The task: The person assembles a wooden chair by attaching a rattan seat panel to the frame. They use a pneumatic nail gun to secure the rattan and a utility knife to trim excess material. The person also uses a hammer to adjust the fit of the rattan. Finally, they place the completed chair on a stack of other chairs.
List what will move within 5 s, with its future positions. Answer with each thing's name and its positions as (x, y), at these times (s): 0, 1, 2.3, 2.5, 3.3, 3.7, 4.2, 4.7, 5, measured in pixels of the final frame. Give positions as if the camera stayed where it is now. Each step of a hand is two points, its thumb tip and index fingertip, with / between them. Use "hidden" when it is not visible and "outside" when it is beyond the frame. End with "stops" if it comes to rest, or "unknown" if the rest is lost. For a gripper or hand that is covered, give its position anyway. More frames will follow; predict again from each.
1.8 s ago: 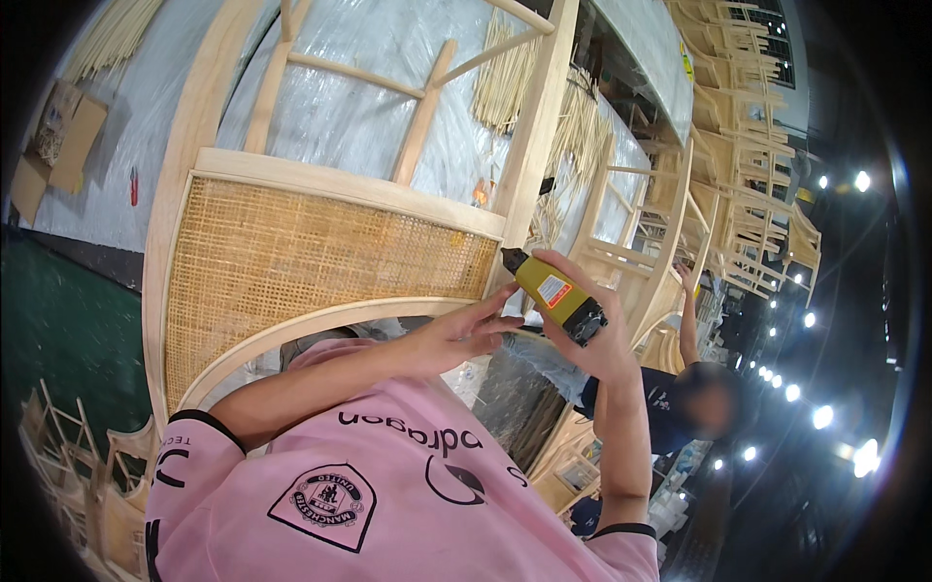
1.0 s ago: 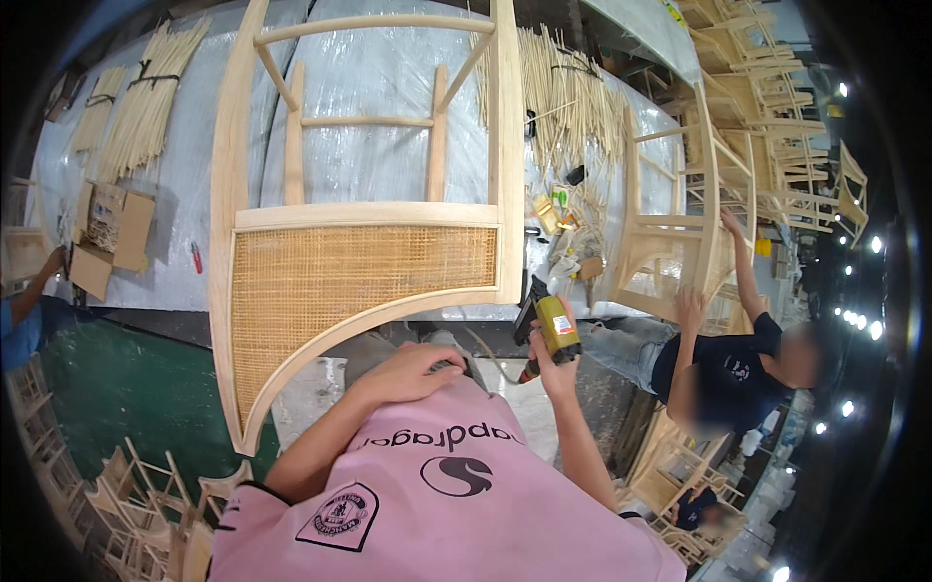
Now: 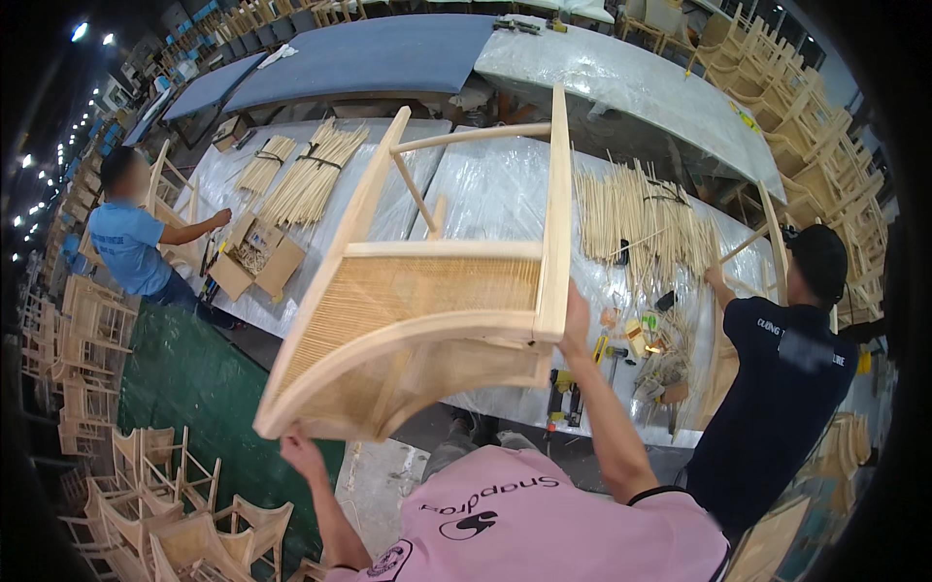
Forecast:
wooden chair with rattan panels: (430, 298) (411, 131) (300, 336) (303, 358) (344, 396) (347, 411) (352, 415) (336, 409) (336, 418)
left hand: (295, 424)/(297, 425) (260, 93)/(239, 63) (269, 461)/(243, 444) (296, 481)/(271, 465) (417, 511)/(405, 495) (446, 524)/(440, 502) (442, 529)/(435, 508) (442, 513)/(433, 501) (444, 509)/(429, 503)
right hand: (552, 290)/(556, 284) (648, 162)/(638, 151) (277, 390)/(276, 393) (261, 409)/(263, 410) (243, 406)/(247, 410) (236, 394)/(245, 409) (244, 385)/(248, 397) (239, 410)/(244, 419) (237, 447)/(243, 447)

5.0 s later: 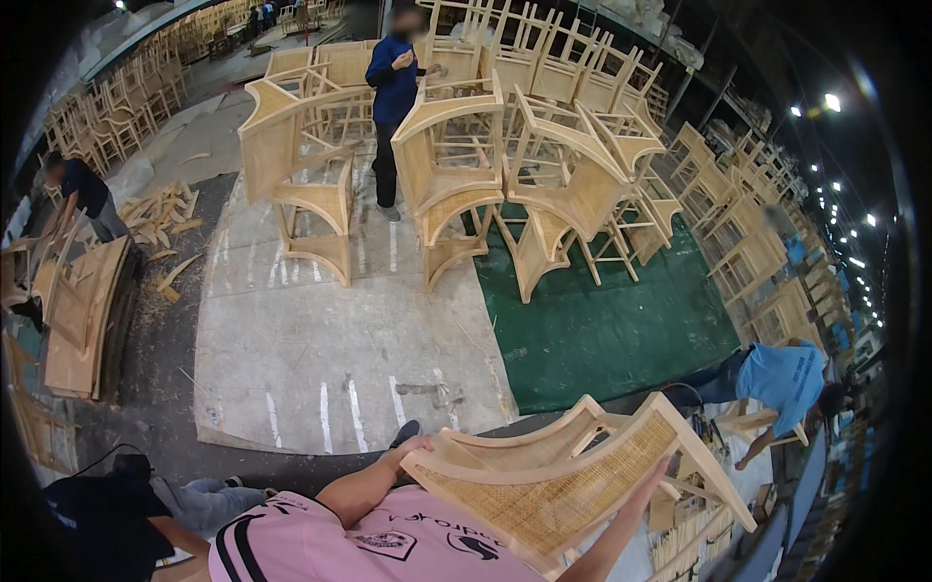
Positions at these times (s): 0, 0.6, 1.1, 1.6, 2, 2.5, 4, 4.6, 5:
wooden chair with rattan panels: (575, 477) (576, 483) (565, 483) (523, 439) (424, 377) (383, 294) (356, 262) (341, 279) (337, 310)
left hand: (435, 448)/(447, 440) (433, 452)/(451, 441) (425, 449)/(434, 434) (381, 400)/(398, 386) (322, 353)/(334, 353) (283, 304)/(299, 299) (287, 242)/(298, 251) (281, 241)/(301, 240) (295, 247)/(305, 260)

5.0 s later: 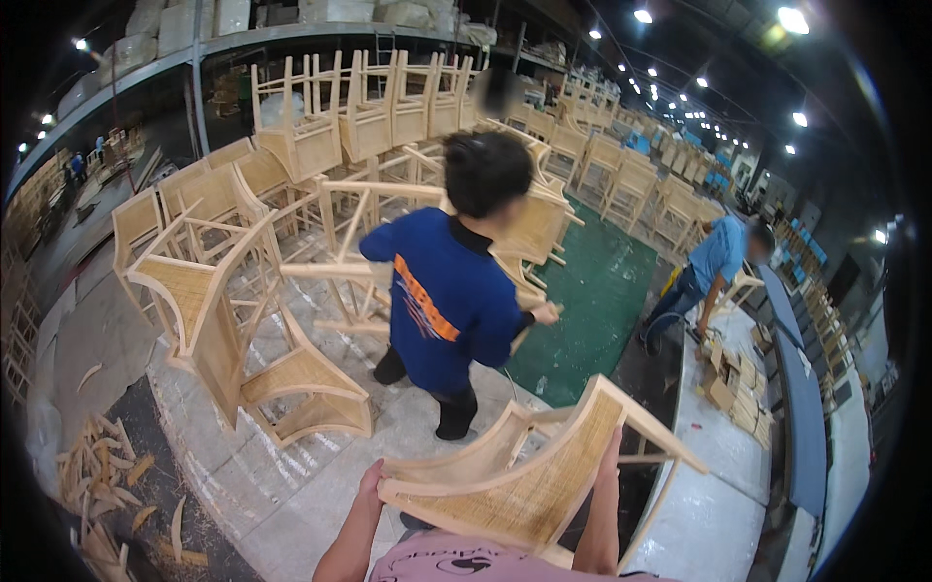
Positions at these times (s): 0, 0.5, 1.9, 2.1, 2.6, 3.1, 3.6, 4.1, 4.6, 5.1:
wooden chair with rattan panels: (532, 477) (532, 519) (433, 396) (434, 366) (431, 272) (410, 269) (407, 242) (406, 265) stops
left hand: (384, 458)/(399, 461) (364, 509)/(379, 510) (289, 385)/(297, 372) (294, 354)/(301, 347) (305, 450)/(302, 448) (329, 481)/(334, 488) (291, 439)/(294, 446) (337, 392)/(337, 397) (409, 447)/(407, 450) (510, 469)/(503, 473)
right hand: (622, 426)/(598, 415) (608, 477)/(589, 463) (471, 323)/(454, 316) (467, 277)/(451, 275) (425, 197)/(416, 200) (409, 203)/(399, 210) (401, 271)/(394, 260) (468, 454)/(480, 431) (538, 540)/(550, 517) outside/(635, 573)

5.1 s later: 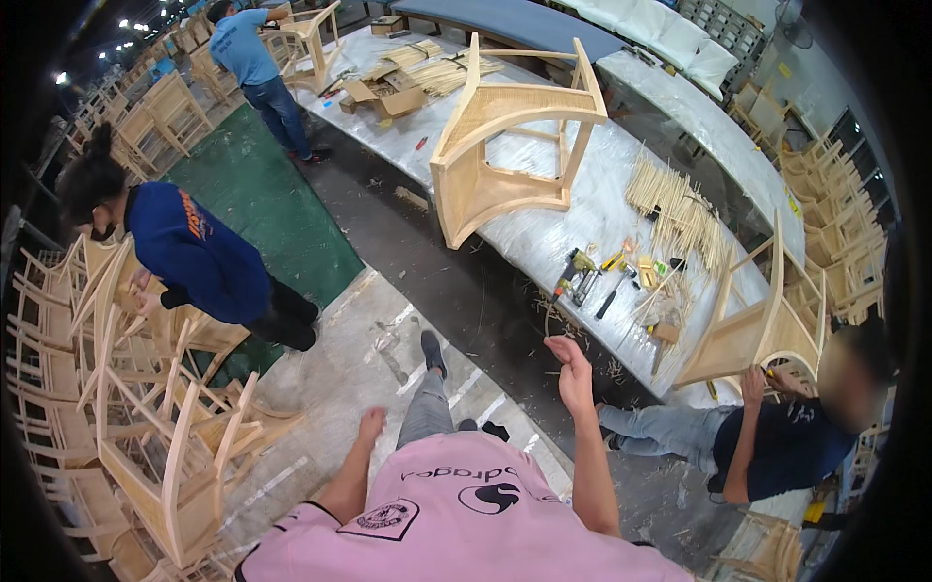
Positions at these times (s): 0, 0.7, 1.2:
wooden chair with rattan panels: (510, 145) (514, 112) (532, 95)
left hand: (380, 407)/(385, 410) (448, 182)/(438, 147) (511, 184)/(485, 156)
right hand: (568, 374)/(553, 341) (517, 397)/(517, 394) (571, 318)/(575, 316)

